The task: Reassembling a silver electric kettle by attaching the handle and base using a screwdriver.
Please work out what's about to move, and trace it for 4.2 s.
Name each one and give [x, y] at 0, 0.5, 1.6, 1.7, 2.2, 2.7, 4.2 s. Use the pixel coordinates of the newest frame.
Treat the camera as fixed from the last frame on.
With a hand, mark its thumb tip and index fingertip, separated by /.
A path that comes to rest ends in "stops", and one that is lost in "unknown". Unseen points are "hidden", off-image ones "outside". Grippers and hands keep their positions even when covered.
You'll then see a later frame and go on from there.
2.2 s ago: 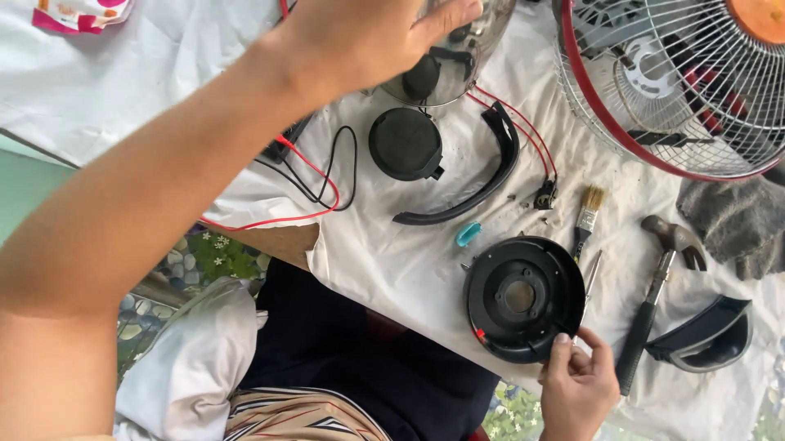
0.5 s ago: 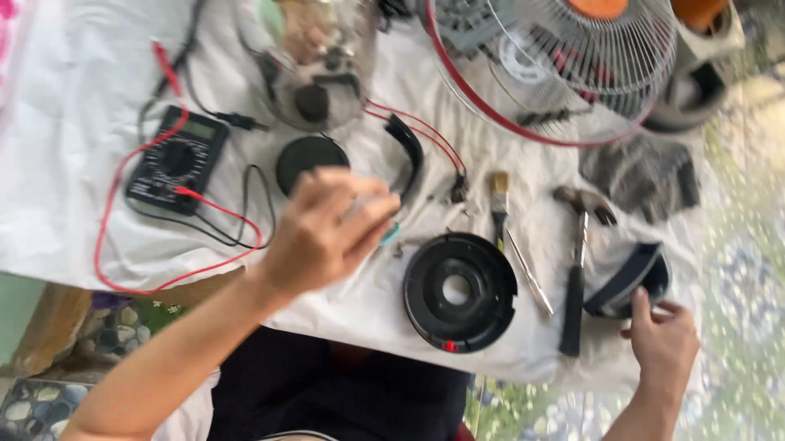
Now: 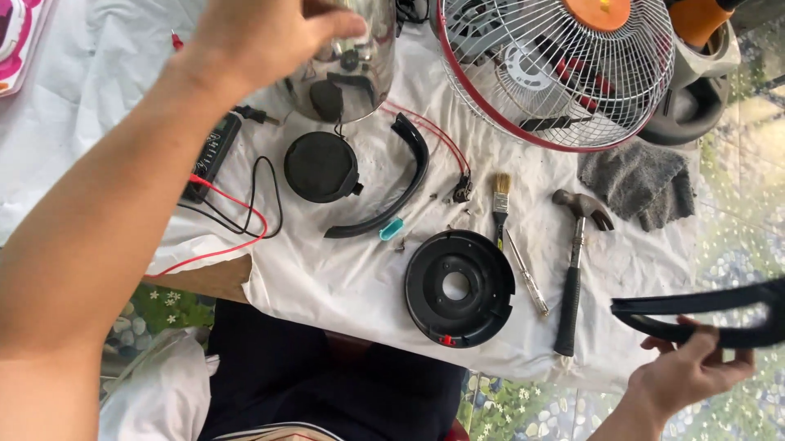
silver kettle body: [339, 59] [390, 75] [313, 270] [312, 269] [303, 266] [294, 271] [243, 228]
black kettle handle: [705, 316] [720, 337] [470, 363] [460, 357] [403, 329] [388, 340] [308, 325]
left hand: [354, 27]/[325, 15] [391, 79]/[355, 44] [359, 356]/[318, 358] [357, 352]/[318, 353] [343, 341]/[307, 343] [326, 345]/[299, 339] [269, 323]/[257, 267]
right hand: [706, 328]/[740, 330] [712, 333]/[754, 334] [516, 355]/[506, 344] [497, 356]/[502, 342] [421, 328]/[429, 329] [413, 386]/[415, 341] [405, 274]/[408, 263]

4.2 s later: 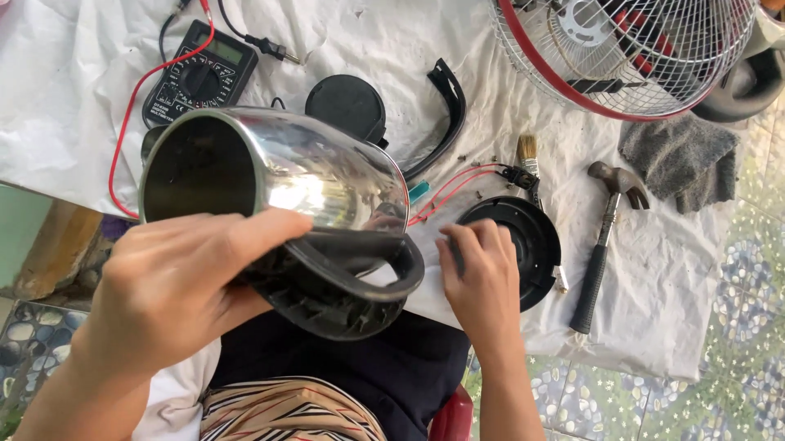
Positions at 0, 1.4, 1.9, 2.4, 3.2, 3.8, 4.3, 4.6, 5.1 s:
silver kettle body: [280, 178] [252, 170] [253, 165] [252, 165] [256, 166] [252, 174] [252, 169] [252, 171] [255, 174]
black kettle handle: [337, 288] [254, 266] [237, 262] [239, 262] [247, 268] [248, 275] [241, 273] [243, 278] [252, 280]
small metal screw: hidden [422, 272] [386, 265] [377, 260] hidden hidden [379, 262] hidden hidden
left hand: [302, 284]/[295, 222] [208, 230]/[172, 187] [190, 221]/[138, 179] [195, 224]/[145, 178] [215, 229]/[164, 186] [216, 238]/[165, 191] [212, 234]/[149, 187] [213, 236]/[153, 193] [223, 235]/[173, 193]
right hand: [437, 244]/[442, 234] [418, 287]/[437, 280] [396, 279]/[398, 268] [387, 272]/[387, 264] [376, 265]/[381, 258] [376, 267]/[379, 260] [382, 269]/[383, 257] [377, 269]/[380, 261] [383, 265]/[402, 244]

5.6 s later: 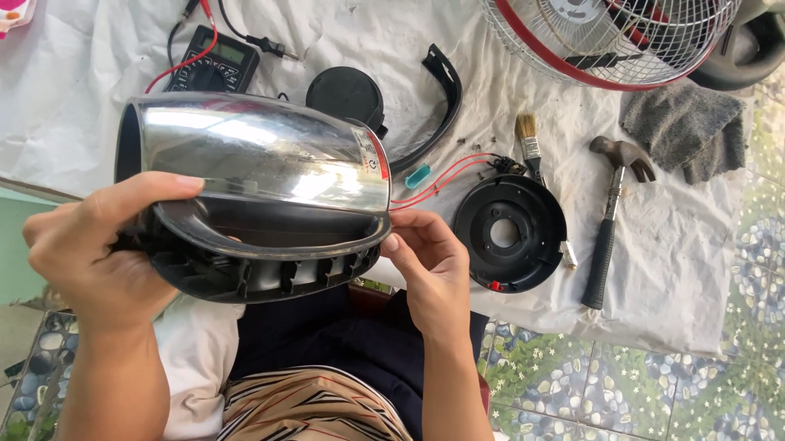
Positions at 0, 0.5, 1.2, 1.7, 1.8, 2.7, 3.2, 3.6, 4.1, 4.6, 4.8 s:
black kettle handle: [263, 256] [252, 254] [263, 260] [240, 260] [236, 258] [240, 249] [254, 249] [256, 245] [261, 253] stops
round black kettle base: [508, 233] [508, 233] [508, 233] [508, 233] [508, 233] [504, 228] [513, 217] stops
clear-handled screwdriver: [569, 255] [569, 255] [569, 255] [569, 255] [569, 255] [569, 255] [520, 263] [469, 272] [465, 271] [451, 273] [448, 274]
left hand: [227, 213]/[185, 180] [232, 222]/[175, 177] [229, 218]/[192, 187] [227, 242]/[172, 183] [223, 244]/[171, 179] [223, 233]/[172, 175] [219, 207]/[176, 175] [221, 198]/[173, 166] [232, 214]/[182, 177] stops
right hand: [388, 241]/[392, 218] [468, 233]/[459, 223] [555, 199]/[567, 186] [659, 223]/[658, 221] [631, 242]/[633, 243] [545, 268]/[561, 251] [623, 261]/[629, 255] [501, 299]/[497, 274] [496, 300]/[492, 276] [477, 300]/[489, 277] [465, 314]/[475, 281]

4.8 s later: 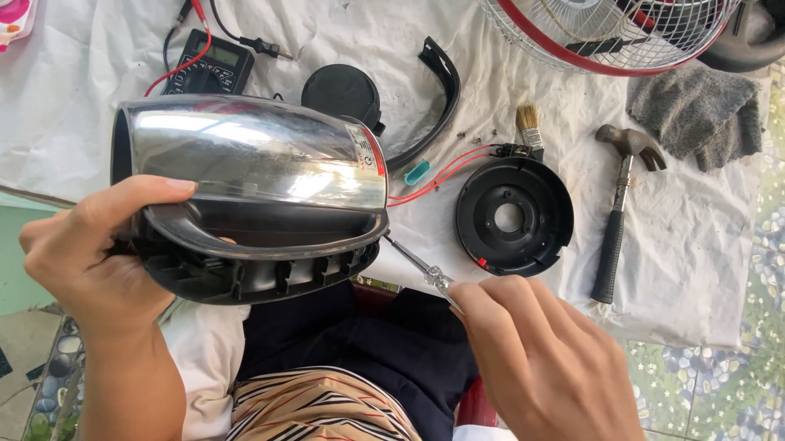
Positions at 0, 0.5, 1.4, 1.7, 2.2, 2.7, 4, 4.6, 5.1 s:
silver kettle body: [251, 159] [255, 157] [265, 152] [263, 152] [265, 156] [267, 154] [272, 158] [278, 156] [281, 151]
black kettle handle: [258, 258] [259, 250] [271, 238] [268, 231] [274, 236] [276, 240] [270, 237] [279, 238] [282, 234]
clear-handled screwdriver: [434, 276] [469, 271] [462, 271] [455, 275] [444, 261] [451, 263] [445, 257] [442, 256] [438, 256]
small metal screw: [386, 234] [392, 231] [398, 233] [395, 231] [398, 231] [400, 231] [405, 231] [408, 234] [410, 236]
left hand: [227, 216]/[179, 184] [223, 209]/[186, 178] [240, 203]/[204, 165] [248, 209]/[207, 164] [251, 209]/[207, 157] [250, 223]/[206, 168] [239, 209]/[195, 168] [256, 216]/[214, 168] [262, 206]/[219, 158]
right hand: [457, 317]/[464, 283] [472, 282]/[497, 275] [468, 284]/[475, 278] [457, 288]/[471, 268] [497, 270]/[490, 269] [461, 281]/[481, 265] [476, 265]/[473, 252] [445, 262]/[468, 287] [452, 265]/[458, 276]

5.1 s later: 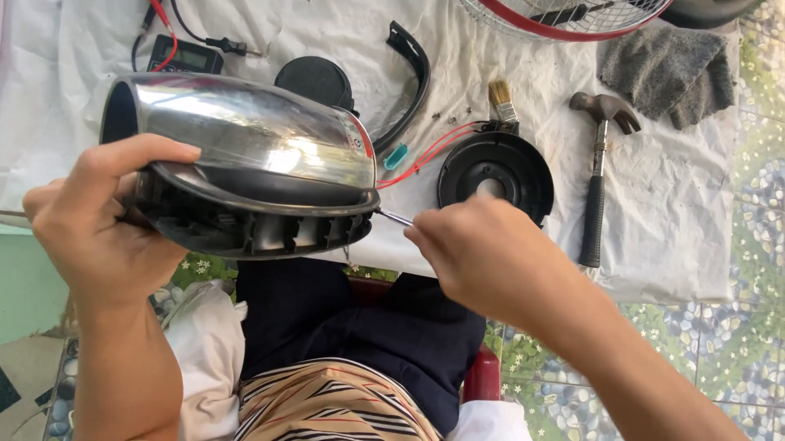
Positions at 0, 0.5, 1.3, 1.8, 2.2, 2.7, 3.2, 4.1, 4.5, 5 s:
silver kettle body: [240, 138] [250, 141] [254, 140] [253, 144] [252, 146] [251, 153] [260, 151] [253, 159] [255, 154] [255, 134]
black kettle handle: [251, 220] [259, 197] [250, 184] [244, 186] [252, 192] [255, 184] [263, 191] [265, 183] [256, 167] [260, 192]
clear-handled screwdriver: [399, 219] [397, 205] [392, 200] [387, 196] [394, 198] [396, 187] [396, 190] [407, 189] [420, 187] [469, 199]
small metal screw: [378, 211] [379, 199] [383, 199] [375, 195] [379, 195] [382, 185] [388, 188] [389, 189] [375, 173] [376, 181]
left hand: [228, 195]/[179, 150] [234, 204]/[186, 131] [219, 187]/[171, 115] [211, 169]/[156, 123] [224, 181]/[165, 132] [225, 182]/[173, 134] [231, 180]/[180, 136] [243, 176]/[181, 117] [226, 164]/[163, 107] [231, 176]/[169, 109]
right hand: [421, 233]/[429, 245] [423, 201]/[441, 200] [410, 206]/[456, 221] [460, 179]/[468, 198] [415, 211]/[455, 230] [433, 160]/[474, 202] [414, 194]/[471, 229] [480, 171]/[471, 163] [458, 219]/[448, 203] [496, 193]/[510, 200]

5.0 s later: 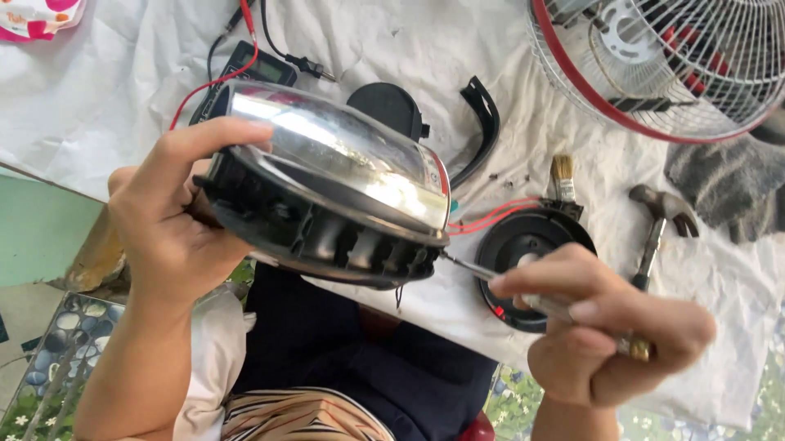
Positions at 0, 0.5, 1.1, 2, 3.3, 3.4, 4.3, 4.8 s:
silver kettle body: [329, 172] [336, 162] [336, 159] [318, 171] [330, 199] [334, 195] [335, 199] [334, 188]
black kettle handle: [319, 230] [322, 208] [334, 200] [337, 229] [340, 235] [339, 230] [346, 243] [345, 237]
clear-handled screwdriver: [542, 304] [539, 296] [500, 269] [472, 254] [466, 253] [472, 248] [476, 248] [489, 239]
small metal screw: [443, 254] [448, 238] [454, 240] [449, 245] [454, 243] [457, 239] [464, 241] [461, 227]
left hand: [294, 207]/[253, 133] [281, 180]/[244, 102] [315, 192]/[280, 118] [328, 226]/[289, 157] [315, 220]/[273, 171] [312, 219]/[272, 172] [329, 239]/[282, 188] [324, 229]/[281, 182]
right hand: [578, 312]/[587, 318] [560, 329]/[582, 302] [554, 294]/[580, 278] [483, 255]/[558, 300] [524, 254]/[540, 297] [532, 266]/[546, 302] [499, 253]/[542, 295] [488, 242]/[523, 256]

